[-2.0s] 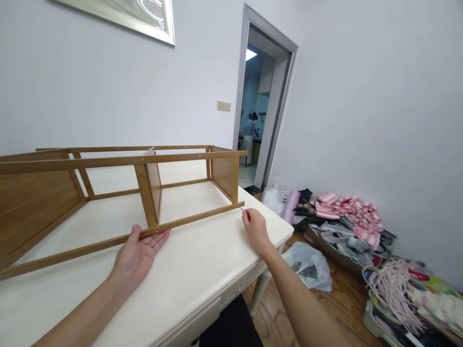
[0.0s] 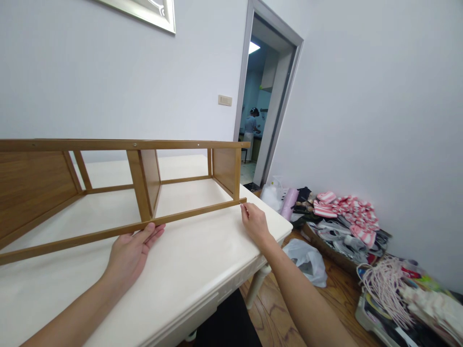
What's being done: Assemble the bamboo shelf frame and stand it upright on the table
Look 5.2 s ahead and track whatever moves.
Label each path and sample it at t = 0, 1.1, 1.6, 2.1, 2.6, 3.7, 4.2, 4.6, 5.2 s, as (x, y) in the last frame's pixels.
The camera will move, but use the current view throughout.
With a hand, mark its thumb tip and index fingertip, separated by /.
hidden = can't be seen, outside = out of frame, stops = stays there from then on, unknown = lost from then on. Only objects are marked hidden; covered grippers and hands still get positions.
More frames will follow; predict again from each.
left hand: (154, 226)/(152, 223) (154, 224)/(156, 227) (218, 220)/(222, 215) (219, 208)/(221, 205) (222, 205)/(219, 205) stops
right hand: (243, 206)/(240, 210) (241, 199)/(239, 201) (241, 198)/(238, 201) (243, 198)/(240, 201) (244, 205)/(241, 206) (243, 205)/(242, 207) (243, 206)/(243, 208) (243, 206)/(244, 208) (242, 205)/(243, 213)

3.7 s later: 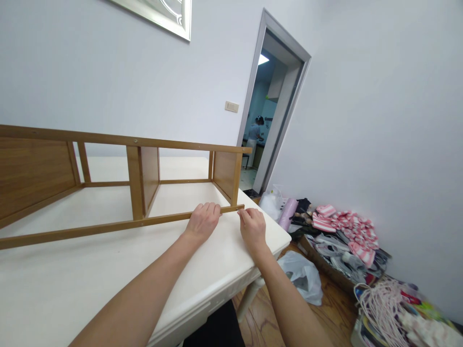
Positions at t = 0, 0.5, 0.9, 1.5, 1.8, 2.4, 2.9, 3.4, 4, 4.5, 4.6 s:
bamboo shelf frame: (143, 179) (143, 179) (144, 179) (144, 180) (145, 180) (155, 178) (163, 174) (171, 176) (177, 174) stops
left hand: (219, 212)/(216, 213) (219, 212)/(217, 213) (219, 212)/(216, 213) (219, 212)/(217, 213) (219, 213)/(217, 213) (224, 210)/(224, 208) (198, 216)/(198, 216) (36, 242)/(30, 233) (61, 238)/(50, 242) (78, 241)/(66, 243) (78, 242)/(66, 243)
right hand: (241, 211)/(239, 213) (241, 212)/(240, 215) (240, 212)/(241, 215) (239, 211)/(240, 219) (241, 212)/(239, 215) (225, 209)/(224, 213) (226, 201)/(227, 204) (230, 198)/(231, 201) (233, 196)/(232, 196) (131, 234)/(129, 235) (104, 242)/(105, 245)

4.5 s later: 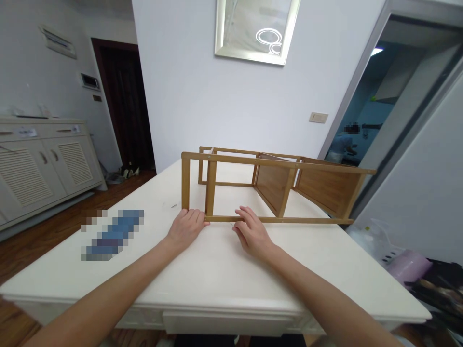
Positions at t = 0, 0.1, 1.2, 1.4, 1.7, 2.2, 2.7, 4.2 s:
bamboo shelf frame: (275, 187) (272, 187) (269, 189) (267, 188) (268, 188) (266, 190) (264, 188) (262, 188)
left hand: (207, 222)/(201, 220) (208, 222)/(201, 220) (200, 216)/(202, 217) (201, 221)/(199, 216) (202, 224)/(198, 217) stops
right hand: (237, 229)/(235, 229) (221, 228)/(220, 230) (218, 229)/(216, 230) (211, 230)/(211, 230) (209, 229)/(209, 229) (210, 228)/(208, 228) (211, 227)/(208, 226) (208, 231)/(209, 232)

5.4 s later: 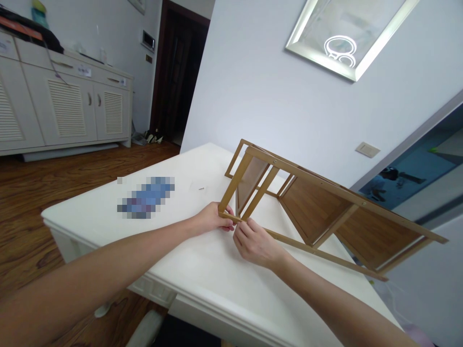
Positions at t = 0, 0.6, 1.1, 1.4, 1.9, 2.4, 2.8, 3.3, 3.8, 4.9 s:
bamboo shelf frame: (314, 210) (312, 209) (313, 210) (314, 210) (314, 212) (315, 213) (318, 213) (324, 215) (322, 215) (313, 213)
left hand: (238, 225)/(233, 217) (238, 225)/(232, 216) (239, 224)/(232, 216) (239, 223)/(232, 217) (240, 218)/(232, 216) (239, 217)/(231, 215) (238, 218)/(231, 215) (235, 218)/(229, 215) (230, 217)/(225, 213) (227, 215)/(221, 210)
right hand: (236, 234)/(238, 235) (246, 232)/(244, 231) (242, 230)/(245, 238) (240, 230)/(242, 238) (239, 231)/(240, 237) (239, 232)/(239, 237) (240, 232)/(238, 234) (254, 240)/(252, 242) (390, 271)/(383, 262) (388, 275)/(380, 277)

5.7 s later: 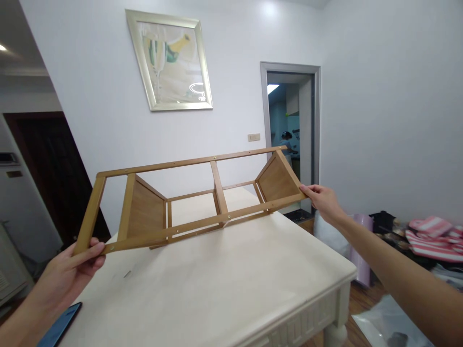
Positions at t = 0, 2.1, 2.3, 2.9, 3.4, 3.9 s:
bamboo shelf frame: (219, 195) (217, 197) (218, 197) (217, 196) (219, 202) (219, 210)
left hand: (107, 247)/(97, 243) (167, 227)/(164, 233) (170, 235)/(165, 239) (169, 237)/(166, 243) (160, 254)/(158, 260) (148, 275)/(146, 282)

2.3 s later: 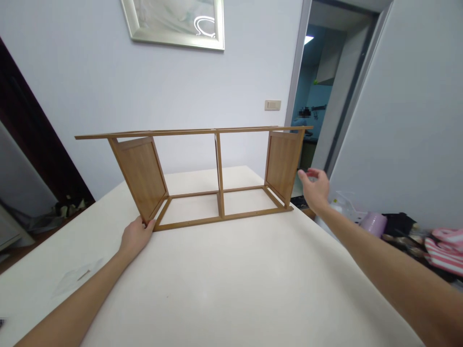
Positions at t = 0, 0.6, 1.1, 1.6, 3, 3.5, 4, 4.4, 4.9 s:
bamboo shelf frame: (220, 177) (219, 177) (222, 187) (221, 201) (224, 215) (226, 220) (226, 215) (228, 215) (226, 205)
left hand: (154, 220)/(149, 223) (152, 223)/(149, 229) (134, 251)/(133, 255) (109, 286)/(109, 290) (83, 334)/(93, 309) outside (154, 325)/(151, 322) (147, 334)/(146, 331) (138, 345)/(124, 341)
right hand: (300, 169)/(308, 169) (285, 207)/(288, 209) (299, 222)/(302, 226) (315, 240)/(316, 243) (344, 270)/(346, 275) (336, 287)/(333, 273) (273, 301)/(276, 295) (282, 301)/(281, 288) (296, 312)/(288, 290)

